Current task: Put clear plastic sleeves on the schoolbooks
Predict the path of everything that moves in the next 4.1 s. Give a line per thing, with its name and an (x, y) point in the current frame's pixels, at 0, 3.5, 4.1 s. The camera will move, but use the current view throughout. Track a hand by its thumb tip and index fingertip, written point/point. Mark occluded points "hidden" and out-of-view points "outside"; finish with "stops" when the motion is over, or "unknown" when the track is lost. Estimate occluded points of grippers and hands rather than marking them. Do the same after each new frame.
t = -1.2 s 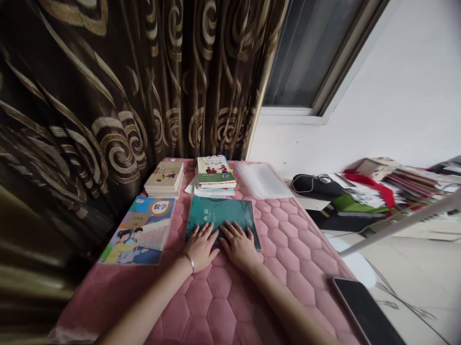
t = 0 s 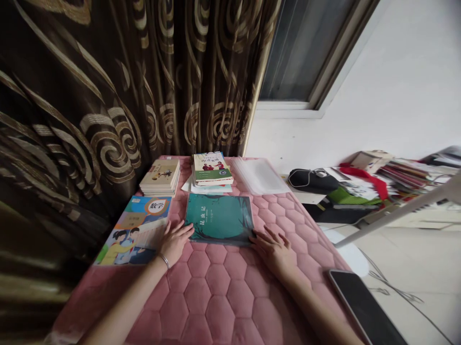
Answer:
teal book in clear sleeve: (220, 218) (219, 243) (222, 236)
right hand: (256, 243)/(251, 240) (241, 230)/(238, 241) (242, 231)/(239, 224)

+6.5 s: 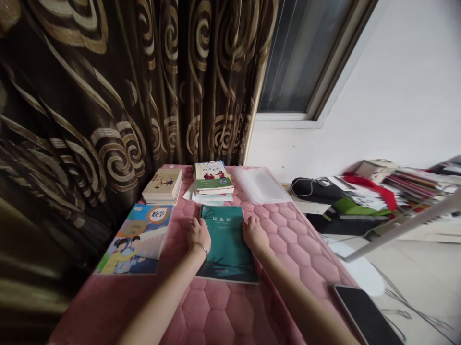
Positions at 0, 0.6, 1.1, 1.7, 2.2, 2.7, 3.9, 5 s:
teal book in clear sleeve: (225, 241) (225, 241) (223, 241) (225, 239) (226, 221) (224, 231) (228, 253) (229, 250)
left hand: (203, 225)/(203, 221) (210, 244)/(209, 230) (204, 244)/(203, 231) (209, 230)/(205, 232) (210, 211)/(206, 215) (207, 222)/(204, 223) (213, 238)/(218, 226) (207, 226)/(205, 228)
right hand: (245, 222)/(247, 221) (238, 247)/(237, 233) (242, 249)/(241, 236) (243, 230)/(245, 240) (243, 210)/(245, 222) (249, 219)/(243, 227) (246, 240)/(246, 246) (250, 236)/(249, 232)

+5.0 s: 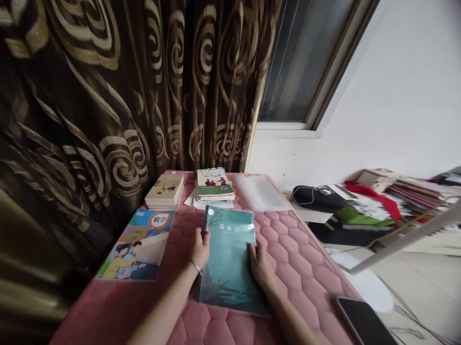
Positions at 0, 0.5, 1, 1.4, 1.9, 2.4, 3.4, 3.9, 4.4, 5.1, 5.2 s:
teal book in clear sleeve: (230, 257) (215, 264) (139, 248) (144, 246) (146, 243) (139, 242) stops
clear plastic sleeve: hidden hidden hidden hidden hidden hidden hidden hidden (263, 192) (258, 189) (250, 192)
left hand: (208, 232)/(206, 234) (190, 251)/(189, 249) (113, 247)/(120, 241) (115, 249)/(121, 244) (119, 244)/(123, 236) (158, 273)/(166, 248) (143, 294)/(157, 278) (195, 259)/(201, 252) (206, 239)/(209, 232) (206, 240)/(208, 234) (204, 236)/(207, 233)
right hand: (251, 244)/(250, 240) (243, 247)/(234, 255) (164, 236)/(160, 243) (166, 237)/(171, 236) (164, 238)/(172, 228) (168, 225)/(170, 216) (167, 231)/(168, 221) (223, 239)/(215, 235) (257, 200)/(260, 197) (273, 185)/(274, 182) (265, 200)/(264, 196)

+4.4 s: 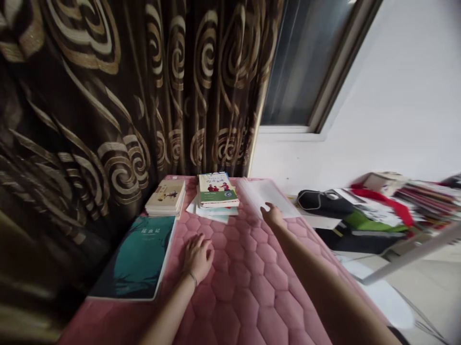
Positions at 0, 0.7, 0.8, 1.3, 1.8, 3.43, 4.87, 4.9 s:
clear plastic sleeve: (268, 197) (263, 195) (256, 199) (238, 279) (244, 274) (245, 279) hidden hidden
cream and green illustrated book: (216, 187) (216, 187) (216, 187) (216, 187) (216, 187) (216, 187) (216, 197) (216, 197)
left hand: (209, 250)/(212, 242) (209, 250)/(211, 244) (207, 246)/(210, 243) (205, 244)/(205, 238) (204, 248)/(206, 242) (200, 268)/(202, 249) unknown
right hand: (262, 206)/(265, 203) (280, 191)/(280, 188) (272, 208)/(270, 203) (239, 277)/(233, 269) (265, 255)/(263, 256) (289, 265)/(294, 275) (230, 204)/(229, 205) (230, 204)/(229, 205)

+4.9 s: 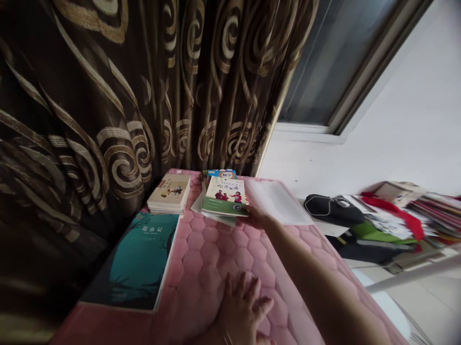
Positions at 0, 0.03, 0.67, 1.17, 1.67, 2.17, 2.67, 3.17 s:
cream and green illustrated book: (225, 196) (226, 196) (273, 237) (297, 302) (292, 297) (292, 296) (290, 296) hidden
right hand: (240, 206)/(239, 206) (240, 206)/(239, 206) (300, 276)/(295, 259) (340, 335)/(327, 330) (322, 323)/(324, 336) (326, 316)/(329, 337) (326, 315)/(329, 337) unknown

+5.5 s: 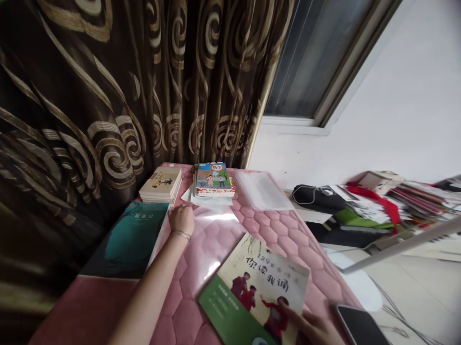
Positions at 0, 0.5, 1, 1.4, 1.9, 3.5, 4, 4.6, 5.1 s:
clear plastic sleeve: (210, 244) (218, 230) (216, 229) (216, 229) (216, 229) (216, 229) (212, 217) (217, 213) (211, 211)
cream and green illustrated book: (256, 297) (237, 295) (217, 293) (220, 294) (220, 295) (220, 288) (219, 278) (224, 278) (222, 275)
left hand: (189, 214)/(191, 216) (217, 192)/(220, 196) (226, 248)/(234, 240) (221, 278)/(225, 253) (212, 287)/(213, 256) (187, 241)/(185, 246) (188, 222)/(187, 219) (195, 210)/(192, 211) (196, 213)/(193, 214)

